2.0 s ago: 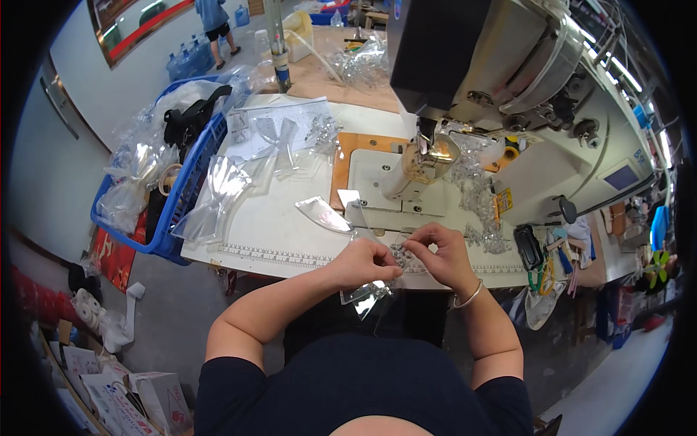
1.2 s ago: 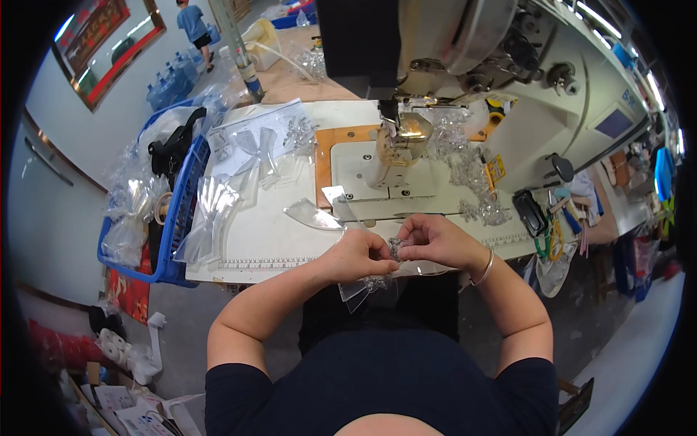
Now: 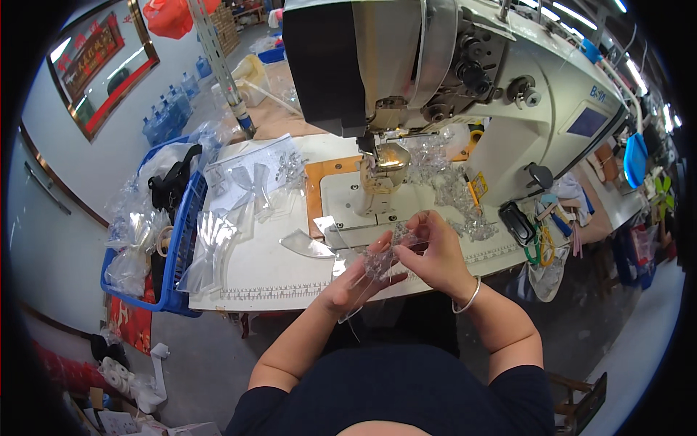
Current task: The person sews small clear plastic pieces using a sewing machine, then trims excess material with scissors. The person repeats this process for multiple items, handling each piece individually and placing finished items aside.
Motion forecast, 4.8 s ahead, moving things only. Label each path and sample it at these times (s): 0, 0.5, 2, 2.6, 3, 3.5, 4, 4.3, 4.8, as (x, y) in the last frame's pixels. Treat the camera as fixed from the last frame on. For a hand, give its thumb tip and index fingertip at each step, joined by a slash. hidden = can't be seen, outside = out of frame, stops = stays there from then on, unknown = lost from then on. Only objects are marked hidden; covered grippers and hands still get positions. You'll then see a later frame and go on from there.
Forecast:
clear plastic bow piece with rhinestone ornament: (383, 255) (379, 239) (366, 173) (371, 226) (366, 234) (368, 249) (370, 259) (370, 253) (369, 253)
left hand: (368, 293)/(392, 228) (374, 242)/(381, 222) (364, 161)/(367, 162) (374, 230)/(377, 213) (370, 242)/(373, 228) (370, 252)/(374, 240) (363, 263)/(373, 245) stops
right hand: (398, 248)/(411, 226) (392, 233)/(405, 213) (391, 162)/(392, 152) (391, 217)/(398, 205) (389, 222)/(393, 208) (391, 228)/(397, 221) (391, 234)/(398, 225) (390, 239)/(394, 231) (391, 241)/(394, 235)

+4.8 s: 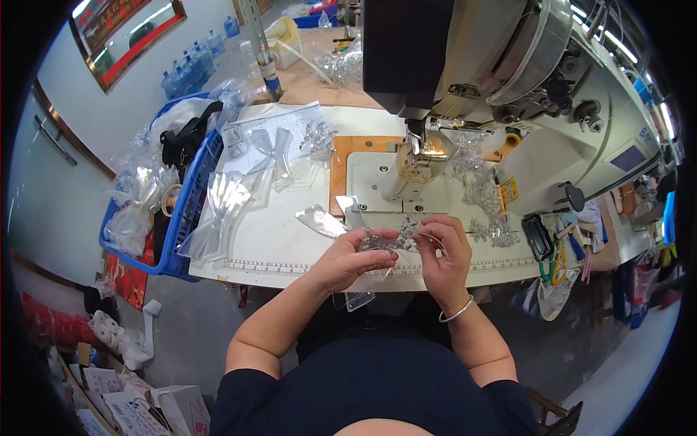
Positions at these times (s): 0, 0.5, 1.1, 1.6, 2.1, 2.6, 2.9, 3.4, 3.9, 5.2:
clear plastic bow piece with rhinestone ornament: (392, 243) (393, 246) (393, 246) (394, 246) (393, 246) (388, 246) (387, 250) (390, 254) (402, 173) (404, 154)
left hand: (386, 253)/(394, 235) (387, 257)/(396, 241) (392, 256)/(396, 242) (392, 256)/(398, 242) (392, 254)/(398, 241) (385, 254)/(392, 238) (383, 256)/(388, 241) (387, 261)/(391, 243) (399, 186)/(395, 170) (409, 145)/(409, 130)
right hand: (417, 234)/(423, 230) (417, 236)/(424, 232) (419, 239)/(425, 234) (420, 237)/(424, 230) (418, 238)/(424, 232) (413, 240)/(418, 224) (407, 254)/(410, 237) (401, 257)/(406, 233) (422, 177)/(426, 168) (435, 140)/(444, 156)

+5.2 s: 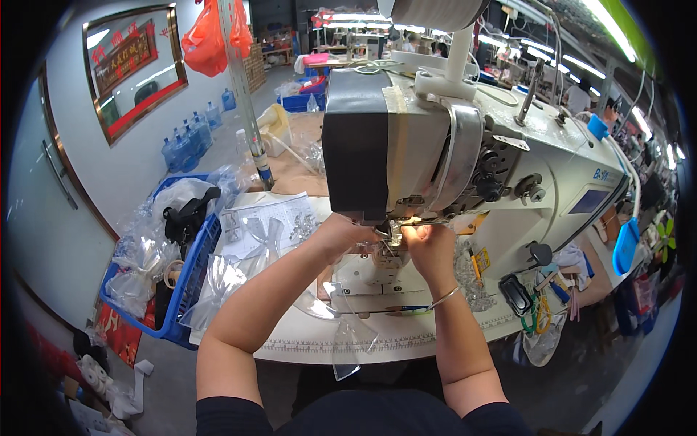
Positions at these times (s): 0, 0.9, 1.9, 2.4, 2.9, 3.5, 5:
clear plastic bow piece with rhinestone ornament: (379, 244) (383, 246) (301, 287) (319, 311) (325, 318) (339, 334) (341, 328)
small thread snips: (412, 308) (412, 308) (412, 307) (346, 313) (393, 312) (360, 328) (409, 258)
left hand: (382, 236)/(382, 223) (379, 239)/(384, 215) (298, 271)/(287, 265) (317, 312)/(305, 306) (324, 321)/(316, 319) (332, 351)/(335, 352) (329, 345)/(335, 345)
right hand: (406, 228)/(415, 241) (410, 230)/(418, 238) (419, 312)/(416, 303) (349, 319)/(350, 299) (389, 314)/(390, 299) (372, 337)/(371, 323) (398, 233)/(402, 223)

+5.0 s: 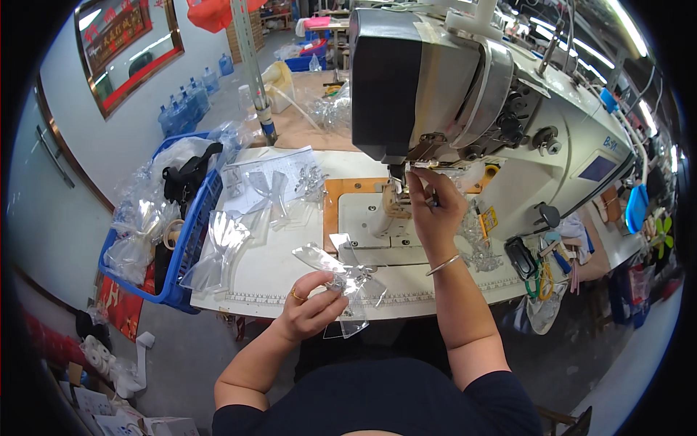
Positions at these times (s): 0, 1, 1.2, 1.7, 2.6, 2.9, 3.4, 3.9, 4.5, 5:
clear plastic bow piece with rhinestone ornament: (351, 280) (360, 281) (362, 283) (366, 293) (347, 276) (351, 285) (357, 289) (360, 291) (355, 284) (361, 291)
small thread snips: (430, 197) (430, 186) (440, 190) (435, 271) (414, 335) (435, 263) (399, 282) (404, 284) (405, 282) (393, 290)
left hand: (337, 299)/(345, 299) (347, 293)/(355, 293) (348, 297)/(354, 301) (356, 313)/(360, 317) (350, 283)/(336, 275) (350, 286)/(342, 277) (357, 294)/(345, 283) (363, 298)/(350, 286) (354, 290)/(343, 279) (365, 298)/(354, 290)
right hand: (410, 181)/(415, 170) (409, 182)/(411, 174) (437, 184)/(437, 179) (407, 272)/(408, 256) (378, 310)/(389, 305) (411, 263)/(412, 257) (369, 302)/(370, 292) (376, 291)/(378, 290) (397, 289)/(396, 265) (391, 295)/(391, 285)

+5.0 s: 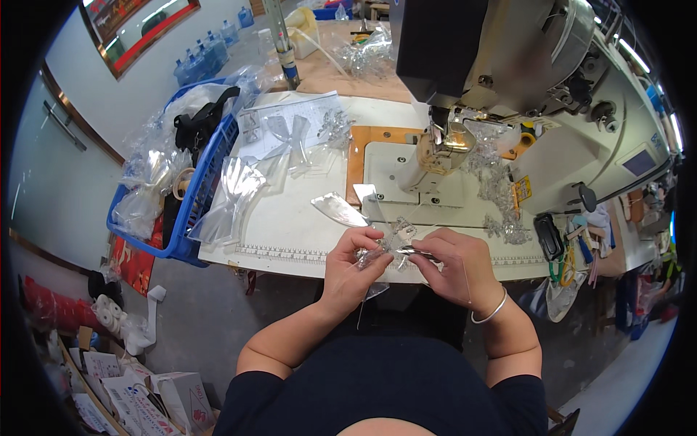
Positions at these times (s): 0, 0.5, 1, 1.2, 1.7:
small thread snips: (420, 253) (481, 249) (412, 243) (412, 247) (427, 258)
left hand: (389, 259)/(377, 250) (383, 247)/(372, 234) (388, 249)/(382, 230) (387, 252)/(382, 232) (383, 277)/(396, 277)
right hand: (418, 259)/(420, 247) (467, 237)/(473, 220) (410, 252)/(412, 235) (412, 250)/(413, 236) (435, 269)/(436, 253)

